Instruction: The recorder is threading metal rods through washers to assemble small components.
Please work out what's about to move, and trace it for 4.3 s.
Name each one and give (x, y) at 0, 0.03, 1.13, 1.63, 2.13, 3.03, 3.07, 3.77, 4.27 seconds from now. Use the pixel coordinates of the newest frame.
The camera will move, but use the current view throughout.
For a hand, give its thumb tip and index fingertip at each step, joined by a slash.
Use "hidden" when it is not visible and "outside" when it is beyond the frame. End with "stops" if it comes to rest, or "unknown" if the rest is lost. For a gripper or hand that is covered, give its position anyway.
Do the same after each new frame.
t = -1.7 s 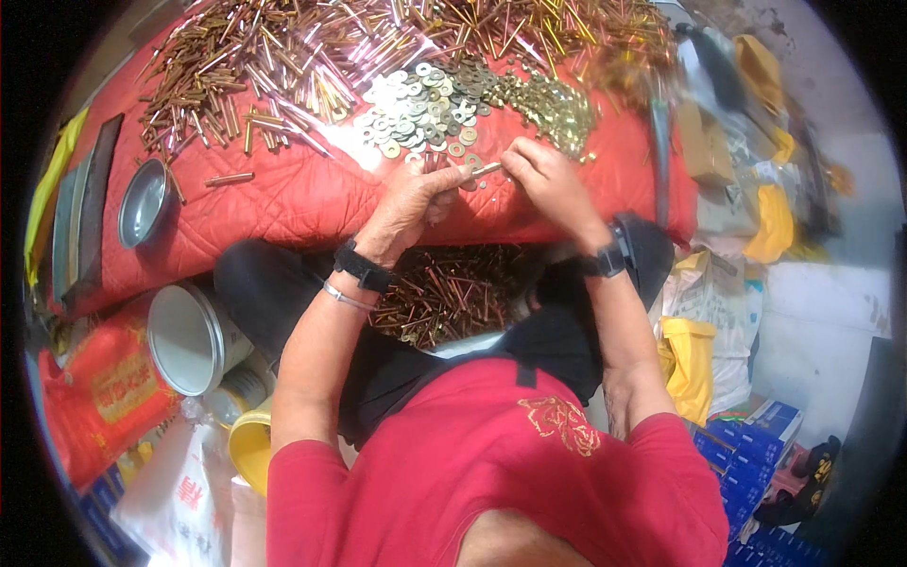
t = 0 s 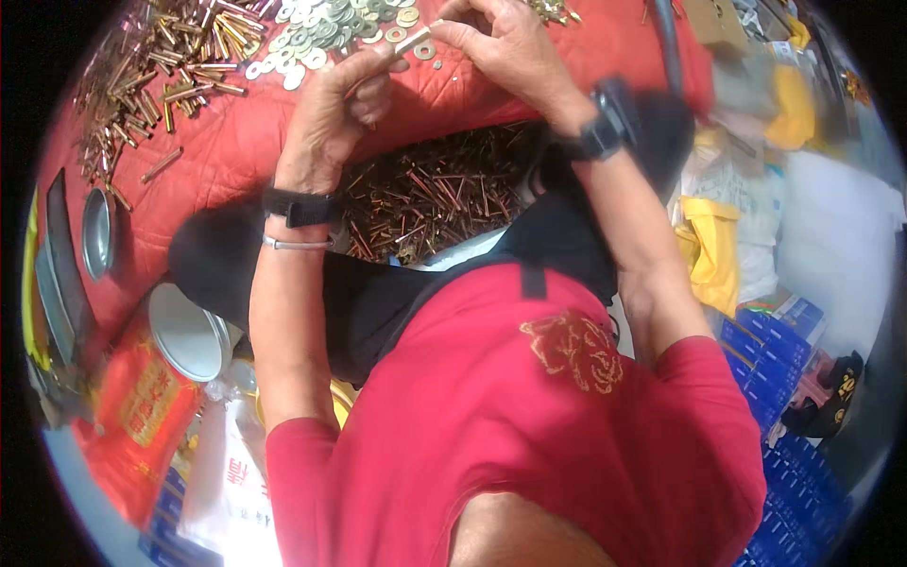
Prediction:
shiny metal rod: (412, 41) (415, 40) (431, 88) hidden hidden hidden hidden hidden hidden
bunch of copper-pink rods: hidden hidden (368, 93) (337, 81) (364, 60) (347, 53) stops
copper-colored rod: hidden hidden hidden hidden (458, 6) hidden hidden (434, 29) (438, 34)
left hand: (381, 48)/(403, 64) (382, 50)/(402, 65) (395, 80)/(392, 103) (350, 38)/(376, 44) (374, 45)/(380, 41) (345, 38)/(348, 24) (345, 38)/(347, 24) (378, 47)/(395, 55) (373, 49)/(387, 60)
right hand: (434, 10)/(447, 19) (432, 12)/(443, 21) (447, 59)/(418, 40) outside outside (437, 44)/(420, 41) (431, 43)/(413, 42) (456, 28)/(432, 17) (454, 32)/(427, 21)

